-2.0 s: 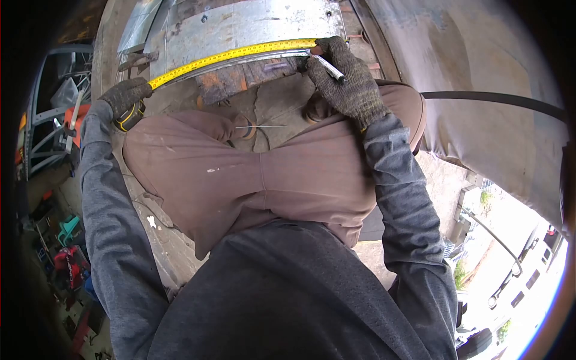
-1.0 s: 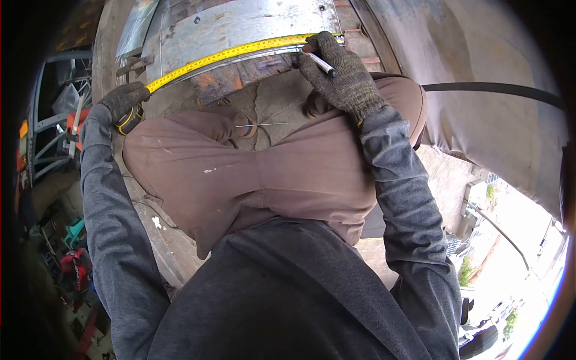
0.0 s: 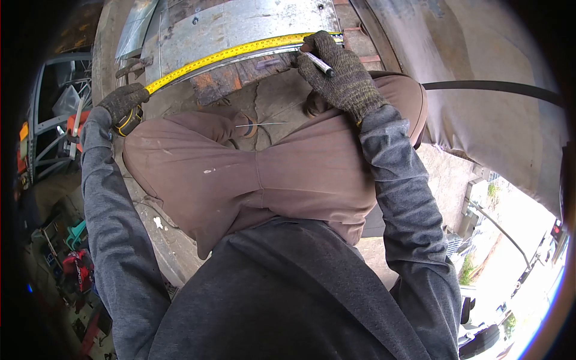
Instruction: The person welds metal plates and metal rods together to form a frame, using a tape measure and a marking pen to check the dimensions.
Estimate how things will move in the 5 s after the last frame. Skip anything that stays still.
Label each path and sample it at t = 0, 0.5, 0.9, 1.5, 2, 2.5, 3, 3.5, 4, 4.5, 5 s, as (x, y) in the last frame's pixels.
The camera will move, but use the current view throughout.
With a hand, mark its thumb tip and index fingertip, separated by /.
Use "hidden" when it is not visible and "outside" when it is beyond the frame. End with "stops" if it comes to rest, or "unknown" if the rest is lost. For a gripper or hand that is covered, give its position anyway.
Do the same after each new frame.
yellow tape measure: (212, 58) (211, 59) (211, 59) (211, 59) (210, 60) (209, 59) (193, 50) (168, 52) (116, 85) (227, 82) (212, 83)
white marker pen: (317, 62) (318, 62) (318, 63) (318, 62) (317, 62) (317, 62) (365, 44) (381, 45) (347, 37) (297, 95) (273, 113)
left hand: (143, 97)/(143, 97) (144, 96)/(143, 97) (144, 98)/(144, 98) (143, 96)/(144, 100) (142, 98)/(142, 99) (143, 97)/(144, 98) (134, 105)/(142, 91) (136, 94)/(138, 88) (119, 96)/(120, 97) (237, 102)/(253, 93) (230, 95)/(251, 83)
right hand: (300, 66)/(308, 51) (301, 67)/(308, 51) (301, 65)/(309, 49) (300, 64)/(307, 47) (301, 64)/(307, 49) (299, 65)/(307, 47) (346, 30)/(357, 18) (363, 21)/(369, 10) (328, 17)/(327, 8) (264, 92)/(272, 73) (249, 106)/(253, 93)

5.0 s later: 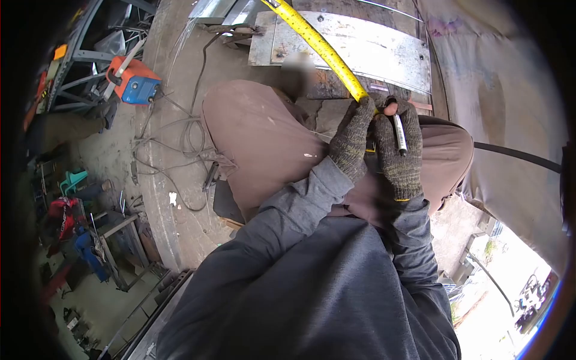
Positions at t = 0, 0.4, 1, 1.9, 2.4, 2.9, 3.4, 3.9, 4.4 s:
yellow tape measure: (351, 85) (356, 52) (308, 53) (378, 71) (371, 67) (362, 66) (366, 67) (366, 67) (314, 61)
white marker pen: (399, 132) (422, 86) (398, 81) (394, 81) (388, 81) stops
left hand: (366, 103)/(379, 100) (389, 98)/(391, 88) (370, 81)/(372, 58) (361, 70)/(367, 60) (350, 59)/(357, 57) (328, 58)/(341, 55) (334, 58)/(342, 55) (338, 61)/(342, 57) (370, 80)/(366, 63)
right hand: (381, 119)/(387, 110) (417, 81)/(413, 56) (397, 82)/(389, 54) (398, 76)/(391, 57) (393, 78)/(390, 59) stops

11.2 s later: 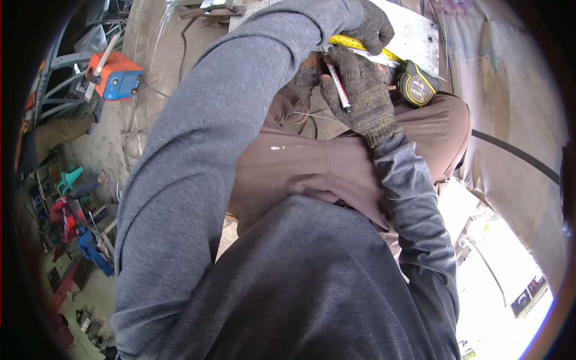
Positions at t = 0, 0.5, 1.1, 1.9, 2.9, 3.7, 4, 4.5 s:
yellow tape measure: hidden hidden (393, 56) (391, 47) (386, 46) (352, 37) stops
white marker pen: (338, 86) (341, 84) (349, 103) (422, 64) (411, 67) stops
right hand: (323, 81)/(332, 55) (325, 79)/(332, 52) (334, 87)/(331, 65) (405, 61)/(425, 39) (404, 55)/(410, 43) (405, 55)/(408, 42) (404, 56)/(407, 43) (407, 66)/(408, 43)

